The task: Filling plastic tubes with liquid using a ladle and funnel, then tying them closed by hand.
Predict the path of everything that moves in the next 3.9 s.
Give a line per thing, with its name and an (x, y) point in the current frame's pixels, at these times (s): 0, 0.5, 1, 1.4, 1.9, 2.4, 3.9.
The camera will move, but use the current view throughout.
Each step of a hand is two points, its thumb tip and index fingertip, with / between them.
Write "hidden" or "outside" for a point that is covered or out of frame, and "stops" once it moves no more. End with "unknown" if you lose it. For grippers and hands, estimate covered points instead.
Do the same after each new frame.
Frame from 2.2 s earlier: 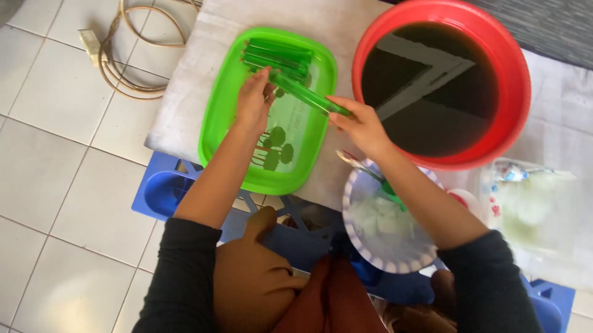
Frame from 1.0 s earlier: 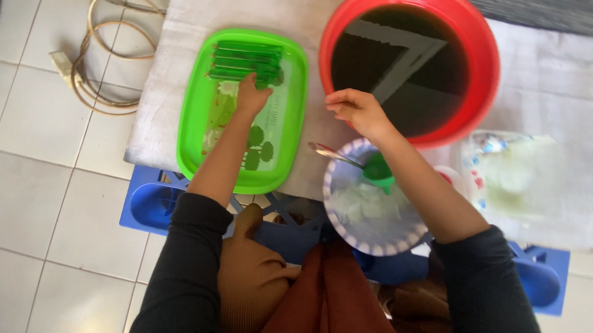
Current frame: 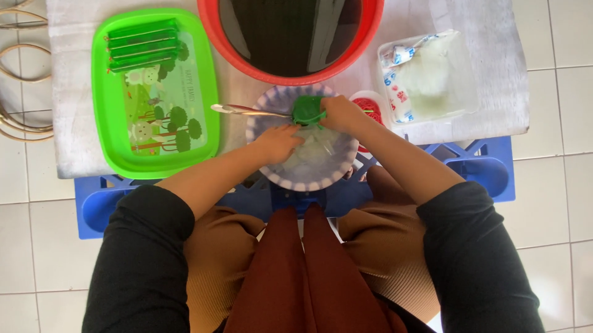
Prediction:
green plastic funnel: (308, 110) (309, 111) (307, 106) (300, 101) (309, 79) (318, 63) (293, 57)
clear plastic tube: hidden hidden (298, 135) (292, 127) (299, 111) (323, 119) (289, 104)
left hand: (295, 147)/(303, 140) (296, 151)/(289, 143) (293, 134)/(288, 129) (288, 124)/(284, 119) (286, 146)/(295, 125) (281, 160)/(270, 146) (292, 98)/(283, 84)
right hand: (320, 120)/(322, 113) (320, 122)/(321, 114) (310, 115)/(318, 104) (299, 128)/(312, 106) (301, 109)/(320, 85) (318, 90)/(344, 78) (302, 88)/(312, 75)

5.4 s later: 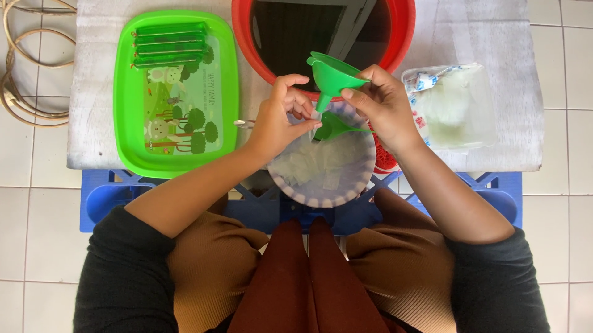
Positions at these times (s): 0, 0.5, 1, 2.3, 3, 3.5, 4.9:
green plastic funnel: (333, 78) (332, 80) (325, 83) (305, 84) (309, 90) (309, 77) (302, 68)
green plastic ladle: (334, 127) (334, 127) (334, 127) (331, 126) (356, 33) (330, 24) (326, 36)
left hand: (320, 124)/(305, 83) (320, 128)/(309, 79) (319, 117)/(298, 79) (310, 116)/(302, 108) (313, 110)/(302, 99) (311, 99)/(306, 91) (308, 92)/(304, 78)
right hand: (344, 93)/(351, 90) (339, 94)/(349, 90) (329, 106)/(340, 98) (359, 130)/(355, 122) (366, 76)/(369, 71) (354, 52)/(347, 54) (359, 66)/(358, 59)

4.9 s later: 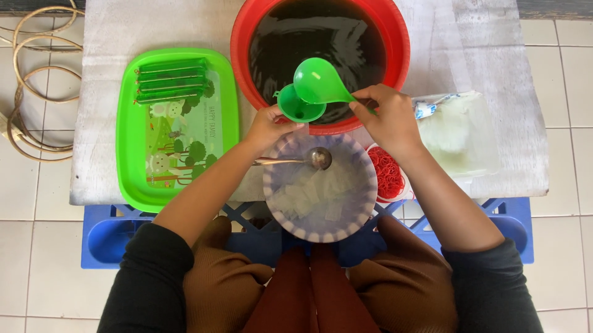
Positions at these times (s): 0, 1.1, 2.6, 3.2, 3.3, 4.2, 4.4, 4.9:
green plastic ladle: (322, 82) (337, 89) (336, 96) (352, 60) (346, 67) (346, 91) (345, 101) (343, 61)
right hand: (355, 104)/(354, 97) (365, 102)/(363, 99) (357, 108)/(358, 107) (397, 81)/(391, 78) (393, 87)/(388, 81) (371, 107)/(372, 102) (365, 111)/(366, 107) (385, 80)/(379, 77)

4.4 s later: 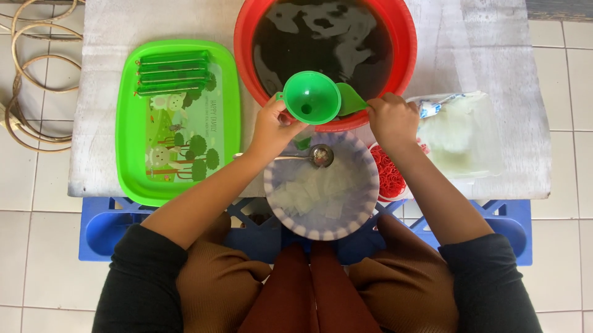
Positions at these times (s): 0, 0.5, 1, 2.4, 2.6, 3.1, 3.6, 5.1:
green plastic ladle: (350, 99) (352, 59) (326, 82) (342, 63) (328, 78) (347, 72) (347, 87) (348, 98)
right hand: (371, 110)/(371, 106) (395, 79)/(388, 76) (375, 99)/(370, 90) (389, 84)/(386, 78) (375, 96)/(372, 92) (380, 90)/(380, 86) (374, 101)/(375, 97) (372, 109)/(373, 106)

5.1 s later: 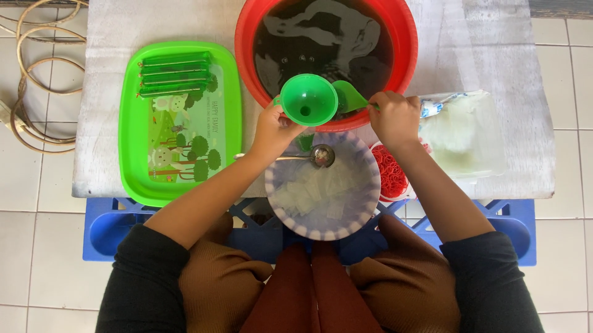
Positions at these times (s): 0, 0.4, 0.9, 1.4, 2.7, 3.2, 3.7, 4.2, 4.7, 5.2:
green plastic ladle: (349, 97) (350, 74) (334, 67) (347, 54) (337, 69) (348, 67) (349, 95) (350, 61) (326, 76) (348, 94)
right hand: (374, 108)/(374, 105) (384, 90)/(383, 87) (381, 85)/(383, 84) (388, 78)/(388, 76) (383, 89)/(385, 86) (384, 87)/(385, 83) (374, 106)/(374, 102) (392, 80)/(389, 77) (371, 96)/(374, 91) (375, 108)/(376, 104)

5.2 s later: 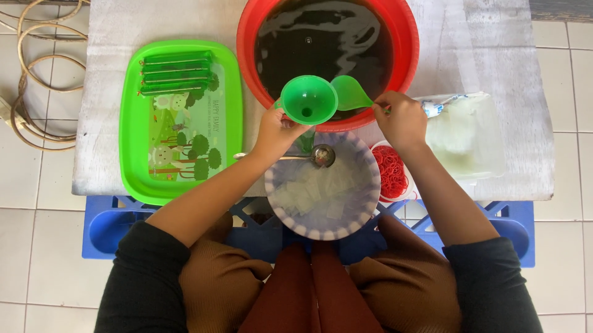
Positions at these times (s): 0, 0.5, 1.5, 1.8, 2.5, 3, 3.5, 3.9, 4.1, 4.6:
green plastic ladle: (350, 93) (349, 92) (332, 78) (352, 77) (352, 80) (341, 70) (350, 64) (351, 97) (346, 95) (349, 62)
right hand: (377, 108)/(378, 104) (376, 105)/(376, 101) (377, 93)/(377, 93) (385, 95)/(385, 90) (385, 96)/(384, 91) (388, 88)/(389, 86) (387, 86)/(388, 82) (376, 109)/(377, 105) (371, 106)/(370, 102) (394, 83)/(390, 83)

